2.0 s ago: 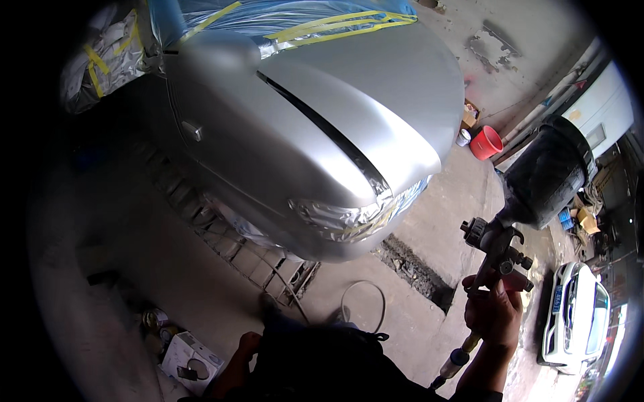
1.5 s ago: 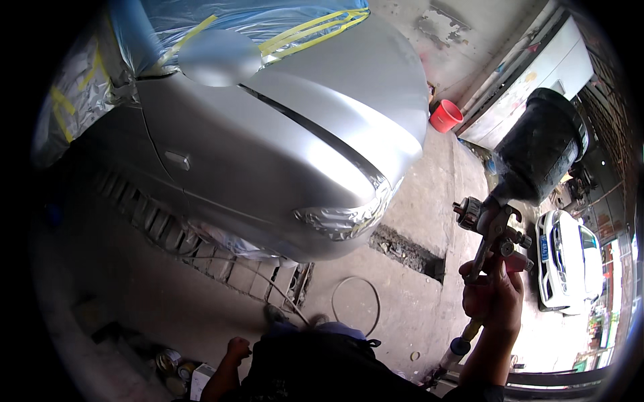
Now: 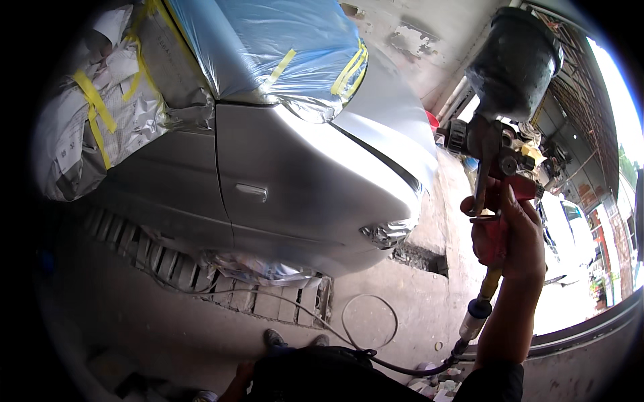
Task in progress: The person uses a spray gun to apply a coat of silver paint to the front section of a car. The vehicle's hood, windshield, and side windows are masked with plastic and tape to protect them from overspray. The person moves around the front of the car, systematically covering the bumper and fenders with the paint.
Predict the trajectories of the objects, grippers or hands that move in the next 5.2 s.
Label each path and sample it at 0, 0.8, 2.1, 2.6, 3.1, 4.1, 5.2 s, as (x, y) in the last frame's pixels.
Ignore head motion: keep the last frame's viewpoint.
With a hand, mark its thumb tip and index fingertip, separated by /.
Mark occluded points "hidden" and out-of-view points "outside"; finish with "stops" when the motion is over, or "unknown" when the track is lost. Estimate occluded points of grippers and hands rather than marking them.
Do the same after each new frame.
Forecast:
spray gun with black paint cup: (500, 121) (497, 131) (549, 262) (418, 292) (392, 325) (392, 351) (471, 312)
gray air hose: (347, 337) (341, 339) (325, 356) (266, 342) (250, 343) (255, 341) (270, 340)
left hand: (256, 368)/(254, 368) (326, 339)/(327, 331) outside/(349, 400) (217, 380)/(210, 377) (201, 379)/(196, 379) (197, 375)/(193, 373) (229, 376)/(222, 374)
right hand: (511, 184)/(482, 182) (501, 199)/(479, 196) (501, 321)/(494, 297) (313, 363)/(319, 333) (299, 363)/(301, 347) (313, 365)/(326, 343) (434, 329)/(426, 330)

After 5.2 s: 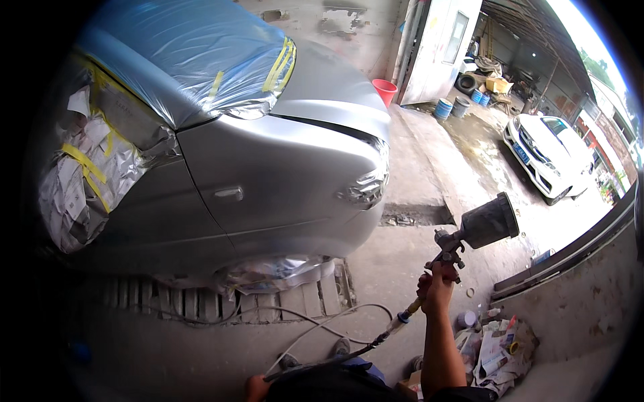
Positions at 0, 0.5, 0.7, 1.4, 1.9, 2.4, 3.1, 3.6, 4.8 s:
spray gun with black paint cup: (467, 234) (332, 275) (395, 272) (317, 308) (433, 288) (325, 313) (384, 298) (419, 297) (306, 341)
gray air hose: (302, 337) (294, 345) (293, 343) (290, 351) (285, 343) (283, 351) (277, 349) (274, 347) (262, 365)
left hand: (272, 380)/(265, 381) (262, 400)/(257, 397) (263, 396)/(260, 394) (258, 394)/(253, 394) (271, 381)/(263, 379) (265, 389)/(255, 388) (266, 390)/(260, 388) (260, 388)/(254, 385) outside
right hand: (436, 263)/(430, 267) (302, 321)/(295, 312) (346, 307)/(348, 300) (301, 330)/(294, 316) (394, 304)/(394, 300) (311, 342)/(306, 336) (348, 319)/(346, 318) (382, 312)/(380, 315) (286, 350)/(285, 347)

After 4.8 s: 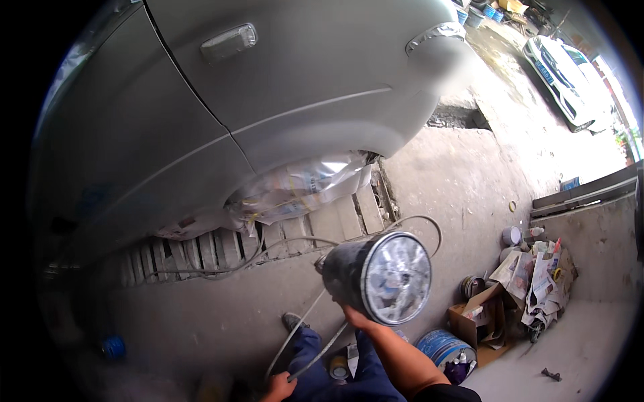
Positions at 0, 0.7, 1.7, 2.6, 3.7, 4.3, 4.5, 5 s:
spray gun with black paint cup: (370, 277) (388, 267) (226, 265) (220, 261) (295, 259) (318, 285) (324, 284) (378, 293)
gray air hose: (306, 314) (316, 296) (295, 310) (294, 313) (293, 310) (295, 308) (296, 308) (287, 302)
left hand: (298, 379)/(291, 379) (302, 374)/(294, 374) (308, 367)/(305, 366) (301, 369)/(298, 370) (285, 384)/(283, 383) (285, 385)/(282, 384) (281, 382)/(278, 381) (276, 373)/(271, 370)
right hand: (343, 296)/(341, 291) (354, 284)/(355, 275) (258, 275)/(247, 262) (244, 278)/(239, 262) (278, 295)/(274, 289) (287, 305)/(284, 299) (295, 316)/(295, 310) (326, 316)/(331, 305)

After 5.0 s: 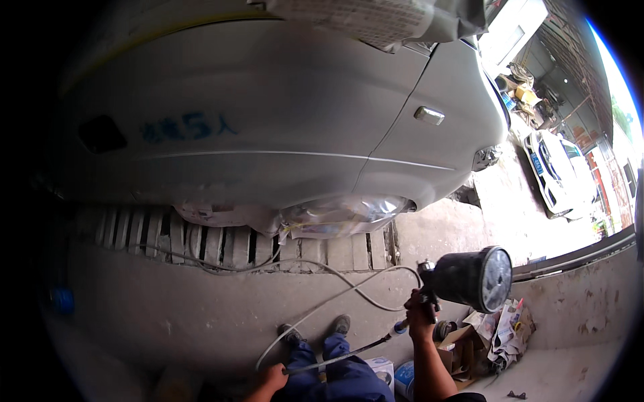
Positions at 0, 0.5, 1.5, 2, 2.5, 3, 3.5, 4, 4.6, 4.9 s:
spray gun with black paint cup: (453, 281) (435, 282) (519, 253) (541, 250) (480, 269) (519, 259) (506, 244) (503, 243) (494, 250) (444, 294)
gray air hose: (316, 308) (332, 313) (345, 306) (346, 295) (337, 290) (372, 295) (380, 290) (388, 288) (385, 292) (376, 297)
left hand: (289, 374)/(283, 371) (290, 372)/(282, 371) (299, 360)/(288, 359) (288, 338)/(282, 336) (291, 329)/(286, 326) (352, 354)/(342, 350) (369, 345)/(360, 342) (419, 351)/(411, 354) (430, 344)/(423, 348) (419, 354)/(413, 353)
right hand: (413, 299)/(413, 293) (402, 304)/(402, 297) (486, 274)/(480, 263) (509, 265)/(502, 262) (454, 295)/(451, 284) (501, 270)/(496, 271) (494, 264)/(490, 265) (490, 251)/(488, 250) (477, 253)/(475, 249) (442, 281)/(441, 275)

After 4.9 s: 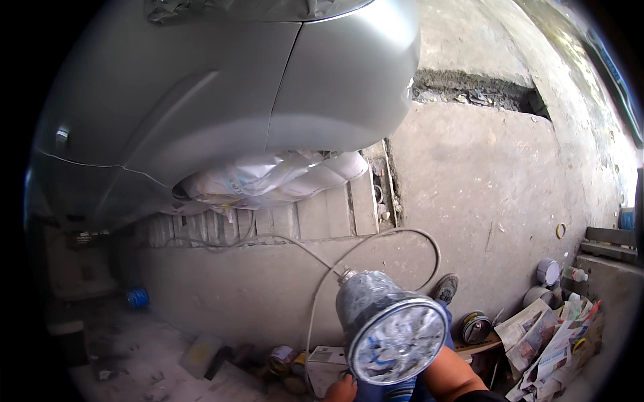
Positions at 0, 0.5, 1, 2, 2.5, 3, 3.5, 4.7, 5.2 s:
spray gun with black paint cup: (382, 322) (478, 251) (429, 231) (458, 197) (477, 183) (454, 241) (525, 185) (587, 108) (567, 78)
gray air hose: (318, 287) (321, 287) (328, 283) (339, 270) (348, 266) (351, 287) (353, 270) (350, 279) (356, 279)
left hand: (359, 380)/(353, 376) (360, 381)/(352, 380) (352, 383)/(344, 379) (351, 373)/(342, 371) (366, 365)/(357, 363) (379, 372)/(368, 373) (389, 365)/(377, 364) (439, 321)/(425, 331) (463, 306)/(446, 316)
right hand: (390, 292)/(390, 280) (435, 260)/(434, 250) (397, 249)/(394, 252) (427, 218)/(423, 221) (451, 205)/(448, 209) (445, 254)/(437, 251) (502, 216)/(501, 213) (579, 140)/(566, 143) (582, 121)/(572, 125)

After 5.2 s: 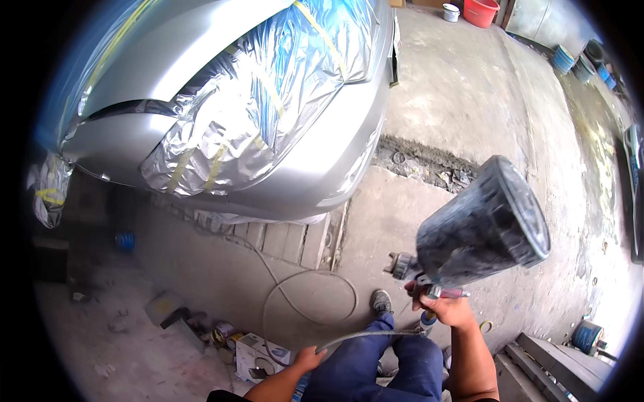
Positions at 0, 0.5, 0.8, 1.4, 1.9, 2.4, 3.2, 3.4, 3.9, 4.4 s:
spray gun with black paint cup: (458, 246) (493, 178) (500, 120) (456, 246) (494, 175) (471, 178) (462, 159) (480, 140) (480, 184) (506, 141)
gray air hose: (266, 301) (280, 308) (305, 303) (325, 299) (323, 297) (400, 324) (403, 295) (402, 277) (420, 307) (435, 289)
left hand: (327, 350)/(318, 350) (358, 349)/(349, 351) (405, 341)/(393, 350) (414, 361)/(404, 369) (413, 353)/(405, 362) (405, 356)/(398, 366) (410, 340)/(402, 350) (418, 318)/(412, 330) (416, 340)/(408, 351) (428, 328)/(418, 338)
right hand: (424, 295)/(421, 290) (476, 237)/(461, 233) (496, 174)/(490, 178) (462, 254)/(456, 252) (470, 199)/(465, 199) (452, 203)/(446, 207) (445, 180)/(439, 184) (464, 153)/(455, 156) (467, 208)/(462, 204) (488, 167)/(484, 168)

